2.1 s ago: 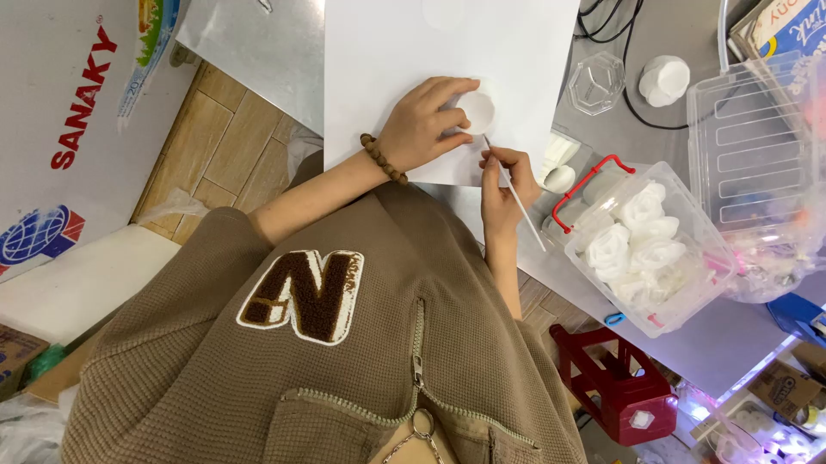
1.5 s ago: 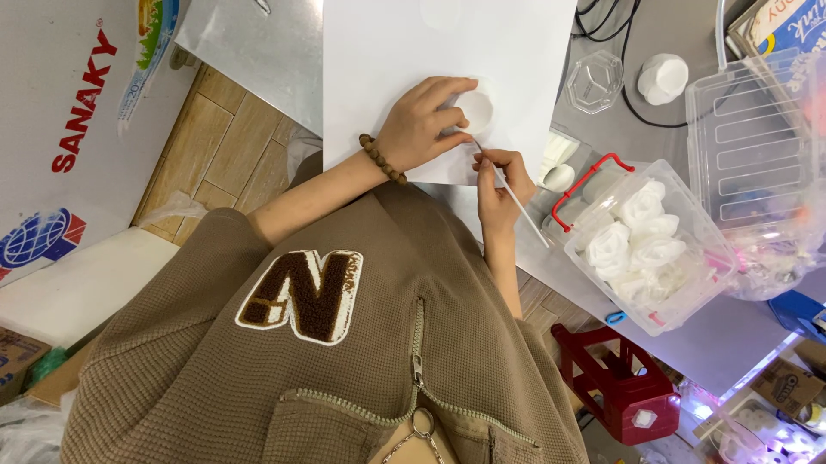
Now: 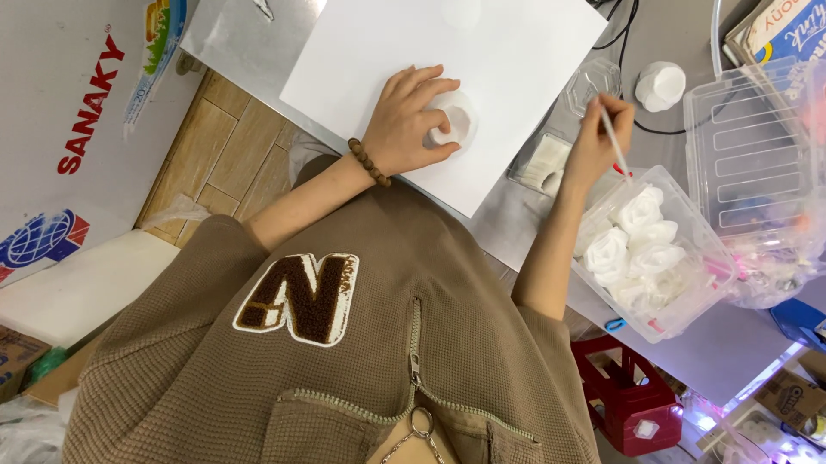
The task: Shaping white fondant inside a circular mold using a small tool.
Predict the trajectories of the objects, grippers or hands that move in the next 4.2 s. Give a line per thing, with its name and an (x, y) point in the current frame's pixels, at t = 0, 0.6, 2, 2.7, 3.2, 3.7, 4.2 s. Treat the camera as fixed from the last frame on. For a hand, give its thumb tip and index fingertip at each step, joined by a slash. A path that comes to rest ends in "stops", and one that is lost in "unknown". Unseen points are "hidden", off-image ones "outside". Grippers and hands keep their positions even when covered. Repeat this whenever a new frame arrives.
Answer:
thin white brush: (612, 135) (510, 192) (509, 200) (598, 114) (556, 172) (517, 184) (510, 195)
white fondant flower: (452, 121) (454, 117) (457, 111) (459, 129) (468, 130) (462, 126) (459, 127)
left hand: (453, 144)/(433, 139) (456, 145)/(438, 135) (458, 151)/(445, 118) (450, 164)/(462, 92) (465, 152)/(479, 103) stops
right hand: (596, 100)/(596, 103) (487, 160)/(490, 158) (481, 162)/(478, 162) (587, 101)/(585, 101) (545, 141)/(543, 143) (498, 156)/(494, 144) (487, 169)/(481, 157)

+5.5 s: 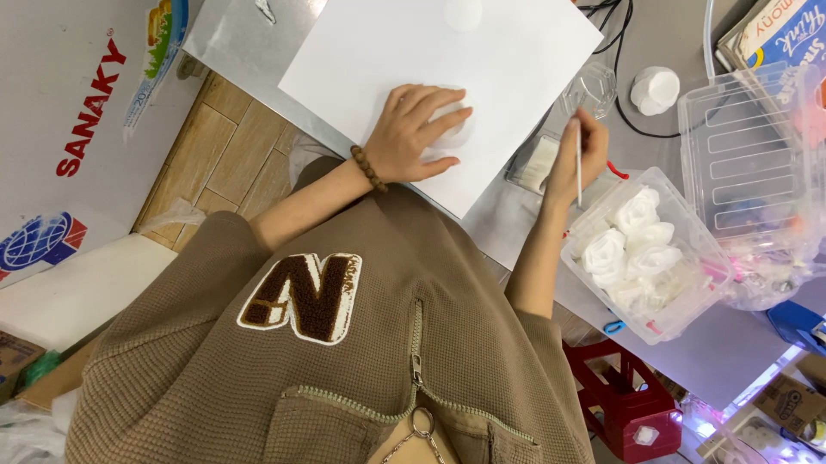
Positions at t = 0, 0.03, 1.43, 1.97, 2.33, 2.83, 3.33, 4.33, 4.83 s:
thin white brush: (578, 155) (573, 159) (497, 191) (487, 197) (502, 199) (505, 185) (515, 159) (503, 151) (489, 160)
white fondant flower: (452, 124) (453, 123) (453, 118) (455, 119) (454, 118) (465, 122) (482, 125) (466, 145) (462, 165)
metal ring mold: hidden hidden hidden hidden hidden hidden (481, 127) (465, 145) (462, 164)
left hand: (458, 160)/(468, 113) (456, 155)/(465, 112) (452, 145)/(463, 93) (458, 146)/(462, 93) (458, 168)/(459, 74) (469, 156)/(460, 66) (472, 119)/(479, 130) (459, 128)/(453, 121) (457, 141)/(429, 144)
right hand: (572, 123)/(575, 114) (569, 128)/(572, 120) (479, 162)/(479, 153) (470, 167)/(470, 157) (486, 164)/(483, 157) (478, 158)/(502, 141) (501, 127)/(509, 126) (478, 136)/(484, 130) (466, 147)/(475, 147)

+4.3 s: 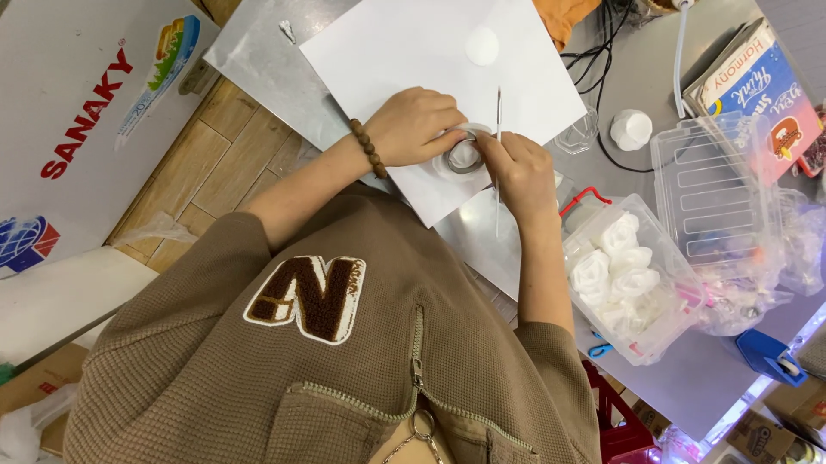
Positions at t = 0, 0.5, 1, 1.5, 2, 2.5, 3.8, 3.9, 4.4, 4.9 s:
thin white brush: (498, 161) (486, 168) (491, 173) (479, 175) (495, 168) (533, 154) (511, 182) (507, 180) (513, 176) (501, 178)
white fondant flower: (465, 153) (458, 173) (459, 179) (453, 185) (462, 172) (486, 136) (478, 168) (477, 167) (475, 160) (469, 168)
metal ring mold: (463, 153) (458, 172) (459, 179) (454, 184) (464, 172) (483, 140) (478, 169) (476, 169) (476, 160) (470, 169)
left hand: (459, 136)/(453, 130) (454, 151)/(427, 153) (459, 154)/(486, 128) (455, 148)/(470, 117) (464, 142)/(477, 118) (466, 133)/(479, 107) (473, 141)/(468, 141) (472, 143)/(466, 137) (464, 138)/(472, 121) (456, 153)/(477, 131)
right hand: (476, 146)/(482, 140) (464, 155)/(473, 155) (465, 158)/(473, 156) (462, 161)/(463, 157) (476, 151)/(475, 142) (500, 144)/(511, 133) (490, 152)/(498, 157) (488, 155)/(495, 156) (494, 153)/(497, 152) (481, 155)/(486, 156)

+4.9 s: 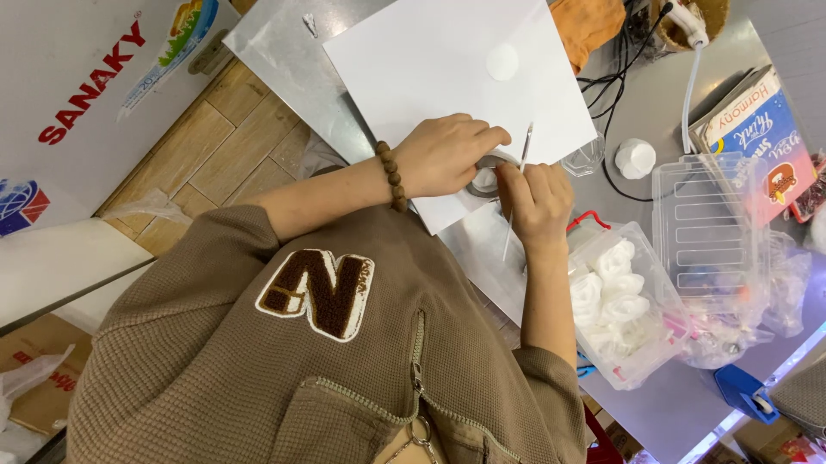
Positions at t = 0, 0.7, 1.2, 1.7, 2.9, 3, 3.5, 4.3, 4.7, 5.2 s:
thin white brush: (518, 191) (525, 208) (525, 193) (534, 215) (555, 223) (597, 229) (676, 168) (668, 162) (551, 213) (520, 177)
white square board: (461, 90) (461, 90) (461, 90) (461, 90) (461, 90) (461, 90) (461, 90) (461, 90) (461, 90) (492, 103)
white fondant flower: (487, 177) (508, 171) (472, 135) (500, 153) (544, 150) (597, 151) (694, 145) (653, 112) stops
metal ring mold: (487, 178) (487, 190) (489, 154) (489, 154) (489, 154) (489, 154) (489, 154) (489, 154) (489, 154) (503, 149)
left hand: (475, 161)/(499, 141) (490, 154)/(504, 143) (456, 109)/(481, 89) (505, 142)/(523, 102) (496, 193)/(535, 96) (478, 167)/(509, 82) (441, 123)/(455, 84) (444, 127)/(456, 100) (450, 120)/(462, 92) (436, 158)/(453, 127)
right hand: (500, 165)/(506, 167) (508, 178)/(511, 181) (504, 166)/(508, 168) (514, 184)/(515, 161) (543, 185)/(562, 165) (586, 186)/(612, 167) (666, 152)/(715, 152) (662, 153)/(689, 160) (551, 195)/(569, 186) (485, 162)/(543, 142)

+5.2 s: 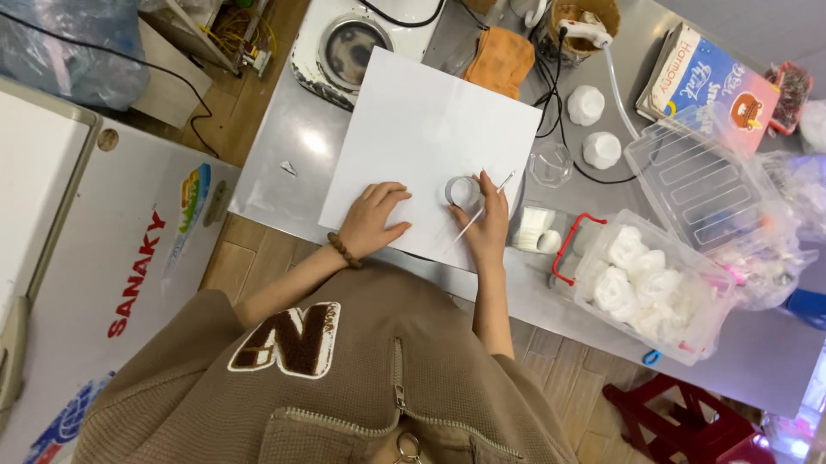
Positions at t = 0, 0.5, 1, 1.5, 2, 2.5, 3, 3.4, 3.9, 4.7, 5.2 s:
thin white brush: (483, 208) (471, 222) (459, 236) (476, 265) (485, 258) (480, 252) (474, 255) (480, 251) (482, 263) (502, 275) (496, 275)
metal ring mold: (463, 192) (430, 194) (447, 220) (460, 245) (464, 237) (460, 227) (459, 228) (461, 227) (466, 229) (478, 244) (478, 244)
left hand: (407, 225)/(407, 196) (418, 188)/(425, 186) (431, 212)/(443, 203) (432, 252)/(447, 247) (436, 243)/(442, 241) (440, 235)/(446, 235) (437, 233)/(439, 236) (440, 235)/(443, 236) (440, 237)/(436, 239) (425, 248)/(433, 243) (447, 252)/(457, 248)
right hand: (449, 209)/(484, 172) (434, 217)/(478, 187) (417, 235)/(456, 193) (447, 280)/(472, 201) (435, 238)/(482, 198) (429, 232)/(470, 193) (432, 233)/(474, 192) (445, 227)/(466, 198) (438, 245)/(482, 194) (437, 256)/(497, 222) (440, 247)/(500, 223)

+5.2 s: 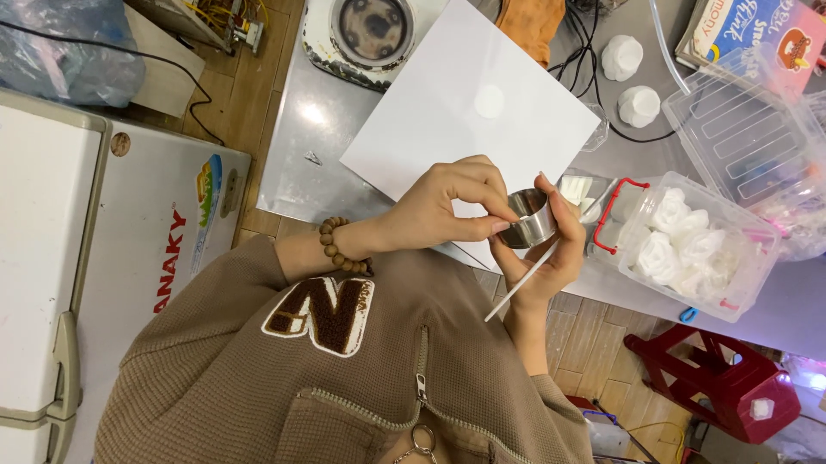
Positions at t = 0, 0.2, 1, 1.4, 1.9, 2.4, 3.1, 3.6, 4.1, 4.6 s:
thin white brush: (551, 250) (548, 249) (551, 240) (534, 252) (523, 264) (552, 262) (544, 260) (528, 257) (514, 264) (523, 238)
metal ring mold: (527, 219) (523, 215) (522, 209) (501, 224) (484, 240) (521, 233) (512, 228) (518, 223) (485, 248) (490, 206)
left hand: (499, 229)/(510, 225) (500, 227)/(498, 224) (502, 213)/(514, 211) (490, 238)/(492, 199) (467, 243)/(488, 227) (491, 243)/(504, 238) (490, 230)/(485, 234) (492, 245)/(496, 232) (460, 275)/(454, 255) (473, 232)/(472, 218)
right hand: (488, 224)/(554, 195) (492, 218)/(552, 196) (496, 214)/(547, 188) (483, 227)/(515, 204) (468, 251)/(492, 233) (475, 238)/(544, 219) (485, 227)/(523, 224) (479, 224)/(542, 208) (468, 271)/(487, 217) (497, 240)/(515, 177)

